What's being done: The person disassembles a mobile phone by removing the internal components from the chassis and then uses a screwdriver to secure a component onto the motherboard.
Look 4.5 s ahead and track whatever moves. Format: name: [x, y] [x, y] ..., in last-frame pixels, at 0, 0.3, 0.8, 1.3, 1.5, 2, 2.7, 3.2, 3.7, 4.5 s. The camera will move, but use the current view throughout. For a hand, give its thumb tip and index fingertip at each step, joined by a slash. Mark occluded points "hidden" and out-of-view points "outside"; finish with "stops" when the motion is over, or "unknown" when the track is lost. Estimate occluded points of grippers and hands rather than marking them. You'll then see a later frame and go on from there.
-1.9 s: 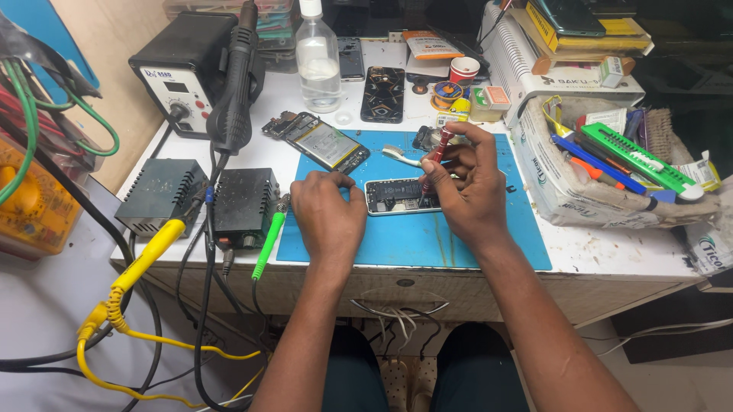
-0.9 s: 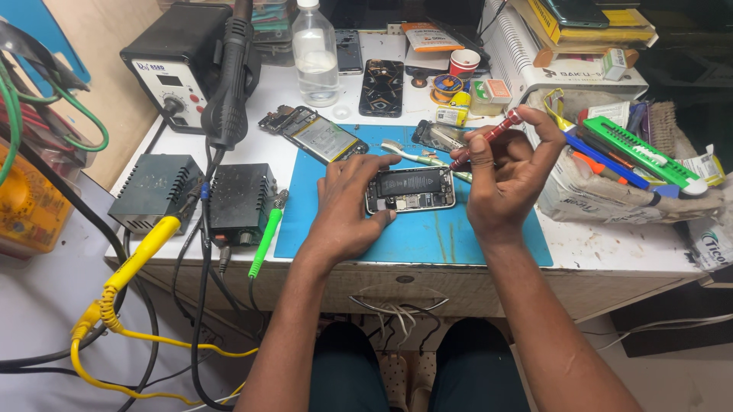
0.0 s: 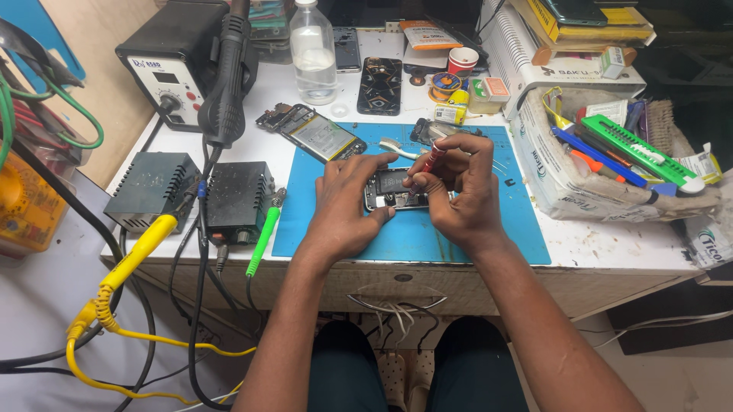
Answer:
red precision screwdriver: [428, 166] [420, 167] [420, 162] [418, 158] [413, 159] [421, 161] [421, 158] [431, 151] [438, 151] [432, 161]
right hand: [417, 174]/[442, 146] [416, 176]/[433, 144] [415, 174]/[433, 139] [419, 152]/[429, 132] [411, 162]/[422, 138] [427, 151]/[432, 134] [428, 153]/[433, 132] [424, 158]/[446, 118] [431, 154]/[461, 117] [419, 171]/[446, 137]

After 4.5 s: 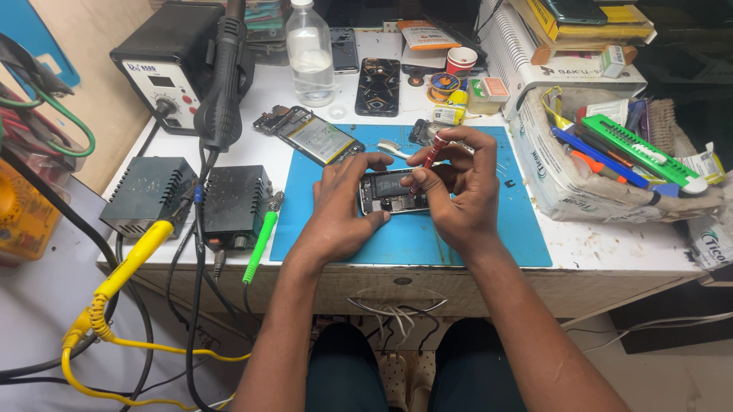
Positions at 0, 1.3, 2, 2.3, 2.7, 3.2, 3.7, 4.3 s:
red precision screwdriver: [429, 161] [422, 170] [421, 169] [415, 172] [418, 176] [423, 172] stops
right hand: [417, 171]/[443, 137] [407, 179]/[432, 150] [411, 177]/[428, 148] [417, 176]/[425, 153] [413, 182]/[433, 160] [413, 174]/[432, 154] [425, 176]/[435, 164] [414, 180]/[434, 162]

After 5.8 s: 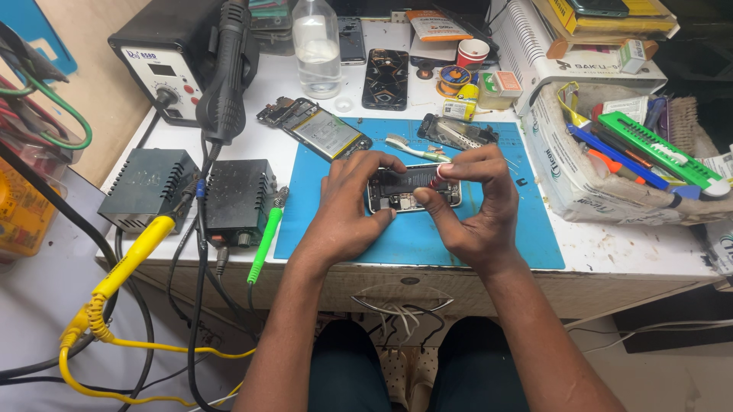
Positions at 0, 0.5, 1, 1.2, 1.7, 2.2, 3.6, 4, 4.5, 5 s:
red precision screwdriver: [436, 181] [429, 180] [444, 181] [436, 181] [442, 179] [432, 183] [421, 155] [429, 165] [439, 166] [436, 167]
left hand: [393, 222]/[401, 172] [393, 221]/[402, 170] [392, 222]/[400, 173] [393, 221]/[402, 171] [393, 218]/[398, 171] [392, 218]/[397, 170] [405, 211]/[388, 165] [401, 219]/[391, 168] stops
right hand: [421, 188]/[446, 170] [431, 182]/[445, 170] [423, 182]/[453, 168] [425, 183]/[452, 171] [429, 184]/[457, 171] [418, 191]/[445, 175] [421, 163]/[432, 125] [421, 176]/[441, 141] [427, 173]/[456, 142] [426, 175]/[455, 144]

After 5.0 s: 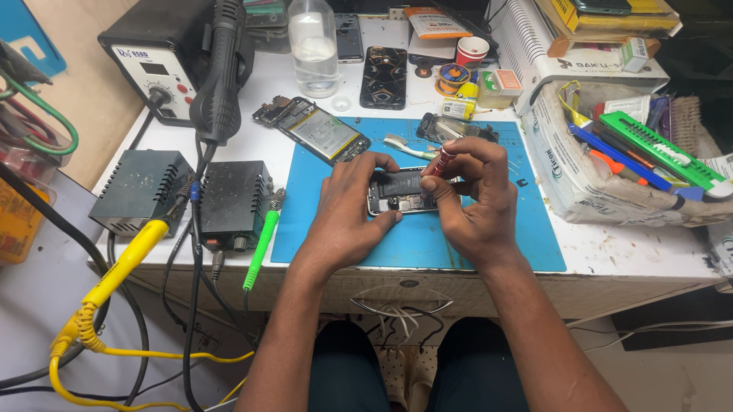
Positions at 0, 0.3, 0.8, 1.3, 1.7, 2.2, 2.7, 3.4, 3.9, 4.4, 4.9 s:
red precision screwdriver: [436, 168] [437, 168] [432, 172] [430, 182] [433, 179] [438, 177] [438, 178] [445, 177] stops
right hand: [425, 176]/[455, 145] [424, 178]/[454, 148] [420, 182]/[447, 152] [415, 192]/[444, 171] [424, 190]/[445, 165] [428, 186]/[459, 164] stops

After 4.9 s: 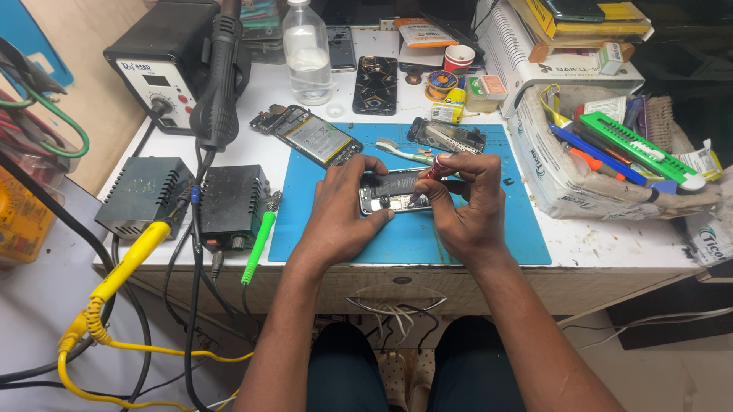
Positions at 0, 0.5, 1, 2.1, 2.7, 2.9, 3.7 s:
red precision screwdriver: [433, 175] [430, 173] [475, 153] [474, 154] [437, 165] [440, 166] [431, 174]
left hand: [391, 218]/[381, 173] [392, 213]/[378, 168] [397, 200]/[381, 178] [391, 193]/[378, 178] [398, 217]/[381, 172] [396, 222]/[381, 173] [398, 221]/[398, 184]
right hand: [420, 181]/[448, 161] [423, 179]/[449, 159] [467, 152]/[504, 143] [470, 152]/[509, 140] [430, 169]/[455, 146] [431, 171]/[459, 146] [411, 184]/[442, 159]

